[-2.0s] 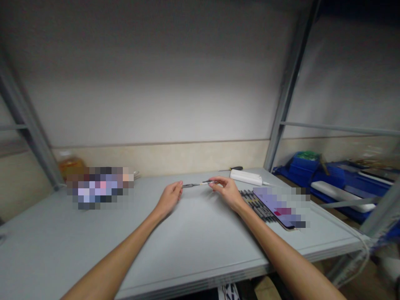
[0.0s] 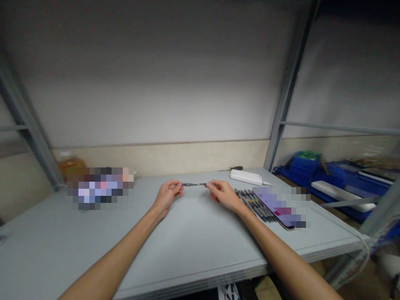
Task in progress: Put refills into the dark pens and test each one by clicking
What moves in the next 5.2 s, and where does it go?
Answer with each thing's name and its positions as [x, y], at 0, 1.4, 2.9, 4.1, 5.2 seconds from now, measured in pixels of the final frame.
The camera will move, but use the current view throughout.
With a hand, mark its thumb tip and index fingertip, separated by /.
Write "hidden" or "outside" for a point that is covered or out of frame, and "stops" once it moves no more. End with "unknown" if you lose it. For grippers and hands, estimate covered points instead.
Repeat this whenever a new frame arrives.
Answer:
dark click pen: [194, 184] [199, 192] [225, 191] [228, 197] [228, 192]
left hand: [184, 184]/[182, 185] [192, 194]/[191, 203] [200, 201]/[200, 197] [188, 200]/[187, 206] [187, 201]/[187, 207]
right hand: [207, 185]/[205, 189] [207, 186]/[207, 193] [228, 168]/[225, 172] [235, 170]/[237, 181] [230, 170]/[231, 177]

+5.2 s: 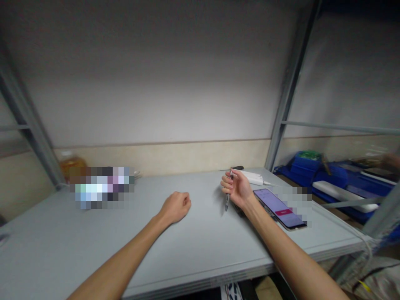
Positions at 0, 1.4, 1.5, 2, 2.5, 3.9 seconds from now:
bunch of dark pens: [258, 209] [253, 205] [253, 205] [251, 205] [246, 204] [217, 197]
left hand: [188, 200]/[188, 206] [190, 201]/[189, 207] [190, 201]/[189, 207] [190, 201]/[189, 207] [190, 201]/[189, 207] [200, 200]/[200, 196]
right hand: [231, 170]/[231, 176] [221, 194]/[230, 183] [221, 193]/[230, 183] [221, 193]/[230, 184] [221, 193]/[228, 187] [206, 182]/[208, 172]

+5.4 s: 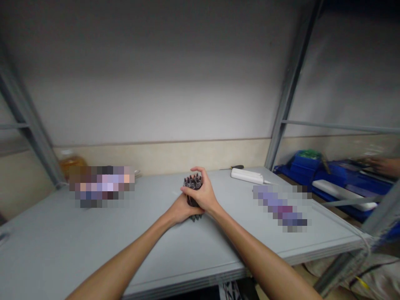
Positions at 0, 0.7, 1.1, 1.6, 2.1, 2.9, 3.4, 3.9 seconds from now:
bunch of dark pens: [193, 194] [193, 189] [195, 193] [196, 195] [195, 196] [192, 197] [173, 203] [159, 206]
left hand: [205, 211]/[206, 191] [205, 203]/[201, 181] [207, 208]/[203, 187] [206, 212]/[205, 203] [204, 211]/[201, 208] [200, 201]/[199, 188] [181, 197]/[178, 196] [172, 199]/[162, 197]
right hand: [183, 189]/[192, 171] [182, 190]/[191, 171] [183, 186]/[191, 172] [185, 190]/[188, 180] [186, 193]/[187, 184] [186, 187]/[187, 183] [182, 187]/[190, 180] [181, 201]/[184, 186]

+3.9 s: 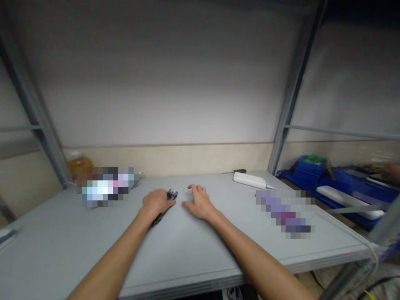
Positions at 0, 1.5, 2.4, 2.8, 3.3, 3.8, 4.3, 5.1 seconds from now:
dark click pen: hidden [173, 214] [180, 211] [179, 211] [183, 207] [183, 208] [183, 208] [187, 206]
left hand: [176, 201]/[165, 199] [171, 204]/[166, 194] [169, 196]/[160, 190] [172, 196]/[160, 191] [169, 204]/[163, 190] [168, 204]/[163, 192] [169, 197]/[159, 195] [166, 204]/[164, 190]
right hand: [184, 203]/[187, 189] [184, 210]/[182, 207] [192, 206]/[189, 206] [192, 206]/[189, 206] [194, 204]/[192, 203] [195, 204]/[193, 204] [195, 204]/[193, 204] [198, 203]/[197, 203]

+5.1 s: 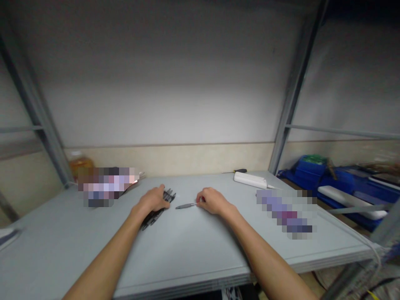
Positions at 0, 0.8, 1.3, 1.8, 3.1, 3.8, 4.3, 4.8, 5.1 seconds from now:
dark click pen: [188, 206] [198, 194] [204, 198] [200, 203] [200, 193] [199, 188] [199, 185] [192, 186] [190, 182]
left hand: [167, 204]/[165, 190] [170, 202]/[165, 187] [198, 201]/[203, 197] [191, 202]/[192, 205] [196, 191]/[195, 192] [189, 183]/[189, 192] [190, 185]/[188, 187] [186, 181]/[184, 195] [184, 178]/[181, 190]
right hand: [199, 203]/[197, 203] [205, 195]/[207, 197] [207, 203]/[212, 211] [206, 203]/[207, 206] [207, 195]/[206, 191] [210, 188]/[210, 187] [215, 180]/[214, 183] [215, 185]/[214, 181] [220, 179]/[219, 176]

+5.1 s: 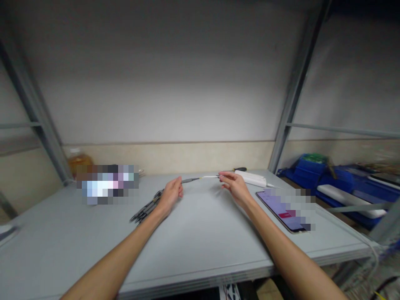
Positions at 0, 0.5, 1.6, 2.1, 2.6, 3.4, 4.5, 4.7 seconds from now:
dark click pen: [189, 180] [188, 180] [192, 184] [198, 184] [199, 184] [196, 188] stops
left hand: [183, 176]/[180, 188] [182, 175]/[178, 187] [188, 181]/[185, 191] [191, 184]/[188, 186] stops
right hand: [219, 177]/[218, 174] [223, 175]/[222, 173] [213, 184]/[212, 180] [214, 178]/[213, 191] [213, 178]/[213, 189] [208, 188]/[208, 192] [208, 187]/[210, 196] [209, 187]/[212, 197]

